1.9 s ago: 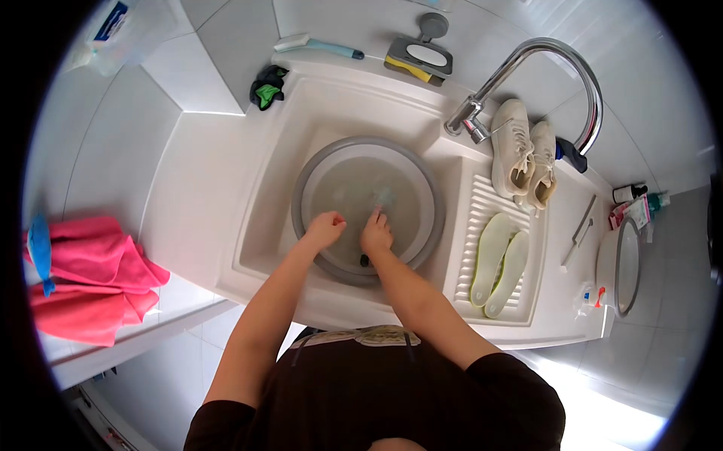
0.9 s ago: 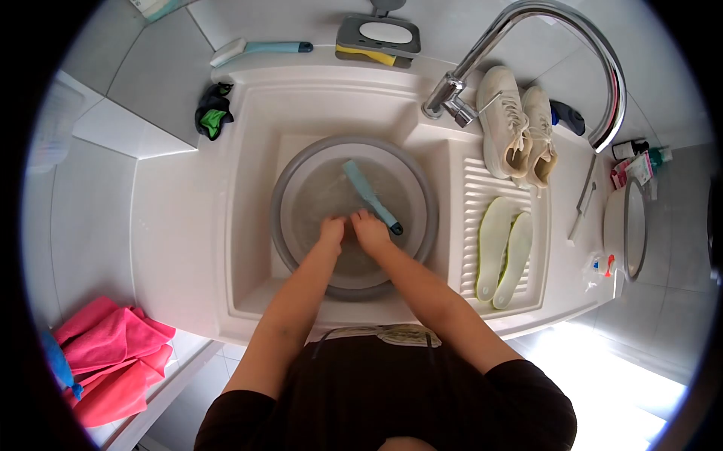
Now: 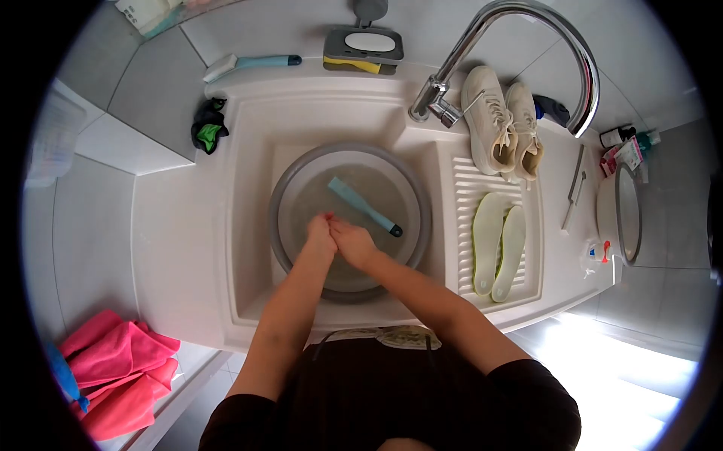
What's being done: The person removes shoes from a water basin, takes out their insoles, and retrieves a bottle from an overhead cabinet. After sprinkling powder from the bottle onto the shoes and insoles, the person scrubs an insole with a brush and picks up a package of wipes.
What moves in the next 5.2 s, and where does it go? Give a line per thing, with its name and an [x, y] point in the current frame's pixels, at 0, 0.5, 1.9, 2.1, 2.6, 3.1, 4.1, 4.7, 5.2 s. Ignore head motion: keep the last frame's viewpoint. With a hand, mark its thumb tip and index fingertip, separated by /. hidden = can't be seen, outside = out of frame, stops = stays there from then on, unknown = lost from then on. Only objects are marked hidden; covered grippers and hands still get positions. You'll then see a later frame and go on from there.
light blue scrub brush: [365, 206] [354, 215] [539, 241] [538, 246] [532, 244] [541, 240] [539, 264] stops
pink and white wipes package: [622, 156] [622, 156] [622, 156] [622, 156] [622, 156] [622, 156] [627, 151] [664, 147] [587, 190]
left hand: [324, 213]/[333, 213] [321, 218]/[325, 221] [505, 268]/[503, 246] [510, 298]/[516, 259] [494, 303]/[512, 256] [497, 299]/[512, 254] [540, 231]/[541, 224] [557, 234]/[558, 225] [582, 256]/[582, 214]
right hand: [336, 242]/[326, 228] [366, 236]/[362, 216] [539, 265]/[539, 245] [540, 267]/[541, 249] [540, 263]/[539, 247] [549, 264]/[549, 248] [615, 153]/[619, 148] [652, 143]/[659, 144] [601, 228]/[611, 207]

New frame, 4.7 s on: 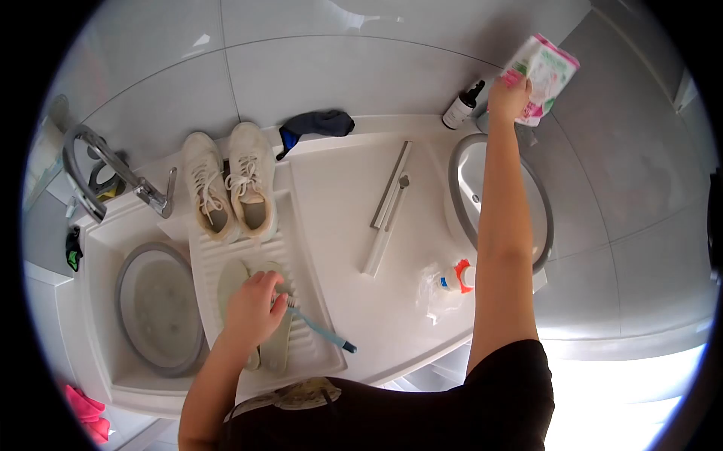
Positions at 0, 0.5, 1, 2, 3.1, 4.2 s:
pink and white wipes package: [538, 79] [294, 278] [290, 295] [245, 340] [252, 320] [300, 318]
left hand: [284, 298]/[280, 285] [305, 327]/[267, 271] [303, 341]/[284, 295] [226, 333]/[224, 308] [227, 333]/[222, 308] [250, 344]/[251, 318]
right hand: [498, 80]/[515, 76] [321, 279]/[327, 239] [355, 325]/[348, 297] [312, 328]/[310, 313] [317, 324]/[322, 309] [357, 325]/[360, 308]

